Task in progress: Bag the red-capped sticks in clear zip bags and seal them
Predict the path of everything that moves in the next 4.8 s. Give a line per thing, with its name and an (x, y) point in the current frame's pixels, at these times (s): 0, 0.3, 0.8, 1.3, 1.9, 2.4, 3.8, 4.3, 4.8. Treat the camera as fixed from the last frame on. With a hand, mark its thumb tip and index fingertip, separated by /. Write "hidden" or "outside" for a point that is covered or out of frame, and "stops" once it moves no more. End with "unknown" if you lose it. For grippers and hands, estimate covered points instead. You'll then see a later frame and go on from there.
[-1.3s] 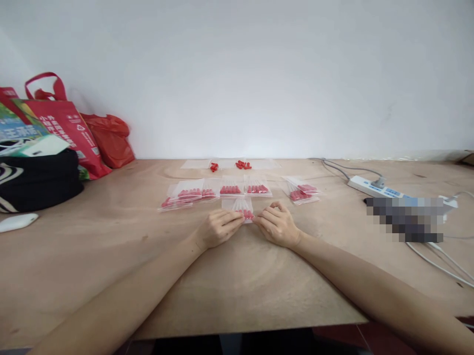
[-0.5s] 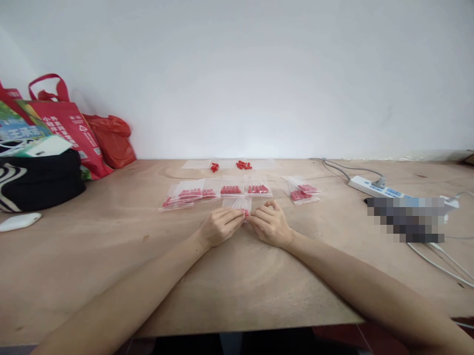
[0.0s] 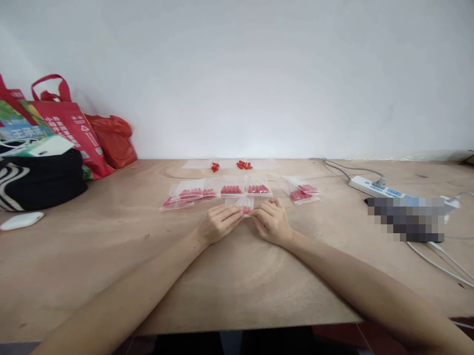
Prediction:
clear zip bag of red-capped sticks: (241, 207) (241, 206) (243, 208) (246, 208) (247, 213) (282, 185) (273, 187) stops
clear zip bag of red-capped sticks: (304, 186) (304, 186) (304, 186) (304, 186) (304, 186) hidden (297, 178) (239, 211) (239, 211)
left hand: (242, 219)/(246, 216) (239, 218)/(245, 216) (243, 221)/(247, 220) (234, 217)/(238, 217) (232, 226)/(236, 225) (230, 220)/(234, 215) (225, 219)/(228, 215) (234, 224)/(239, 220) (227, 227)/(235, 219)
right hand: (253, 216)/(251, 217) (253, 216)/(247, 215) (253, 218)/(248, 219) (262, 218)/(256, 218) (262, 222)/(254, 218) (296, 196)/(289, 192) (302, 181)/(297, 179) (241, 231)/(236, 223) (256, 225)/(254, 224)

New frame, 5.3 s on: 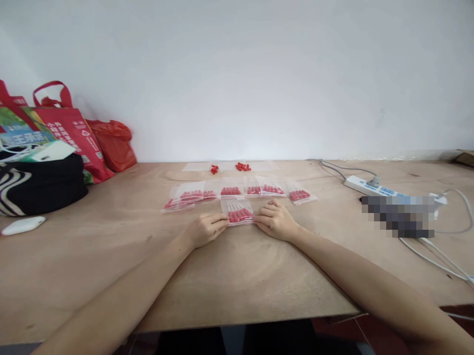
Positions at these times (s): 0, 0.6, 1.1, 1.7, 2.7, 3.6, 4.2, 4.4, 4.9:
clear zip bag of red-capped sticks: (238, 212) (238, 210) (236, 210) (238, 210) (239, 207) (276, 182) (282, 188) stops
clear zip bag of red-capped sticks: (298, 193) (298, 193) (298, 193) (298, 193) (298, 193) (301, 196) (302, 197) (302, 199) (288, 207)
left hand: (227, 224)/(230, 226) (234, 222)/(237, 220) (242, 224)/(245, 224) (237, 220)/(238, 219) (226, 215)/(227, 217) (229, 223)/(234, 218) (229, 222)/(233, 220) (229, 222)/(232, 222) (228, 221)/(237, 212)
right hand: (255, 221)/(255, 222) (254, 217)/(254, 220) (248, 223)/(247, 223) (252, 216)/(251, 220) (257, 218)/(255, 215) (288, 187)/(277, 178) (299, 196)/(308, 192) (301, 198)/(312, 197) (290, 207)/(288, 208)

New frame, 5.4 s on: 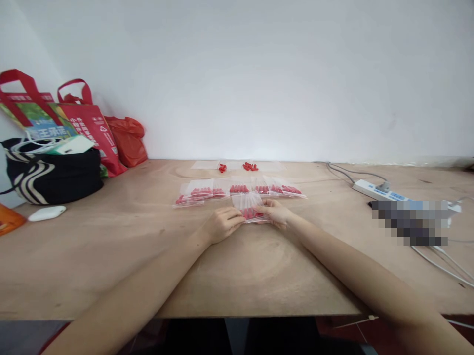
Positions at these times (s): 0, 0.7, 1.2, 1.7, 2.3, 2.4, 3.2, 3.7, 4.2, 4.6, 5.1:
clear zip bag of red-capped sticks: (250, 209) (250, 206) (248, 205) (248, 206) (248, 206) (248, 206) (253, 204) (253, 205) (277, 182) (256, 184) (258, 184)
left hand: (243, 221)/(246, 222) (242, 218)/(243, 219) (249, 217)/(252, 216) (252, 217)/(254, 217) (253, 218)/(254, 219) (252, 218)/(253, 218) (239, 211)/(239, 212) (241, 216)/(243, 217) (204, 191)/(203, 188) (201, 198)/(203, 191) (198, 189)/(200, 189)
right hand: (250, 207)/(253, 206) (267, 217)/(262, 218) (267, 215)/(261, 215) (263, 215)/(260, 217) (259, 217)/(256, 217) (259, 218)/(256, 218) (269, 209)/(267, 211) (265, 212)/(261, 215) (292, 184)/(293, 187) (265, 184)/(262, 185) (274, 209)/(270, 209)

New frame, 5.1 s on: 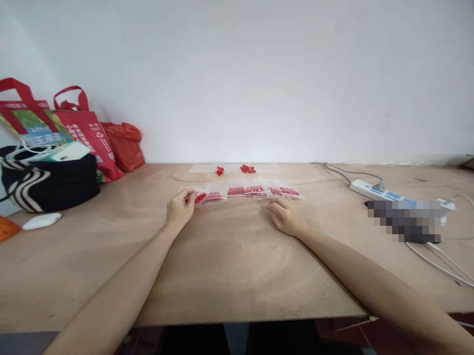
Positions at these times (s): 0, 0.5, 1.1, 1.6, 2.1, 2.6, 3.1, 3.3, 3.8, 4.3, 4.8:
clear zip bag of red-capped sticks: (197, 195) (252, 216) (251, 212) (253, 211) (252, 211) (251, 211) (251, 210) (251, 210) (251, 211) (253, 212) (240, 220)
left hand: (195, 194)/(197, 193) (253, 223)/(259, 220) (244, 232)/(246, 220) (241, 226)/(245, 221) (239, 222)/(243, 221) (243, 223)/(246, 223) (245, 223)/(249, 222) (245, 224)/(249, 223) (240, 223)/(245, 223) (239, 222)/(242, 224) (241, 221)/(238, 209)
right hand: (271, 212)/(268, 211) (267, 229)/(260, 224) (271, 223)/(264, 224) (269, 218)/(265, 219) (269, 221)/(265, 222) (264, 221)/(260, 220) (252, 223)/(253, 223) (252, 224)/(254, 225) (265, 219)/(263, 220) (266, 221)/(276, 222) (260, 238)/(273, 232)

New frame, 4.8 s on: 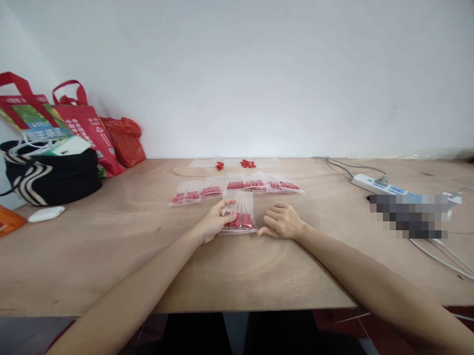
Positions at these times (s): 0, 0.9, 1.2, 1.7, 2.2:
clear zip bag of red-capped sticks: (238, 214) (229, 181) stops
clear zip bag of red-capped sticks: (212, 188) (210, 187) (208, 188) (213, 198) (251, 210)
left hand: (239, 215)/(236, 203) (214, 199)/(215, 190) (207, 195)/(209, 197) (206, 200)/(209, 202) (249, 215)/(251, 215)
right hand: (258, 231)/(271, 226) (258, 223)/(268, 224) (262, 221)/(270, 224) (264, 219)/(273, 224) (263, 222)/(263, 219)

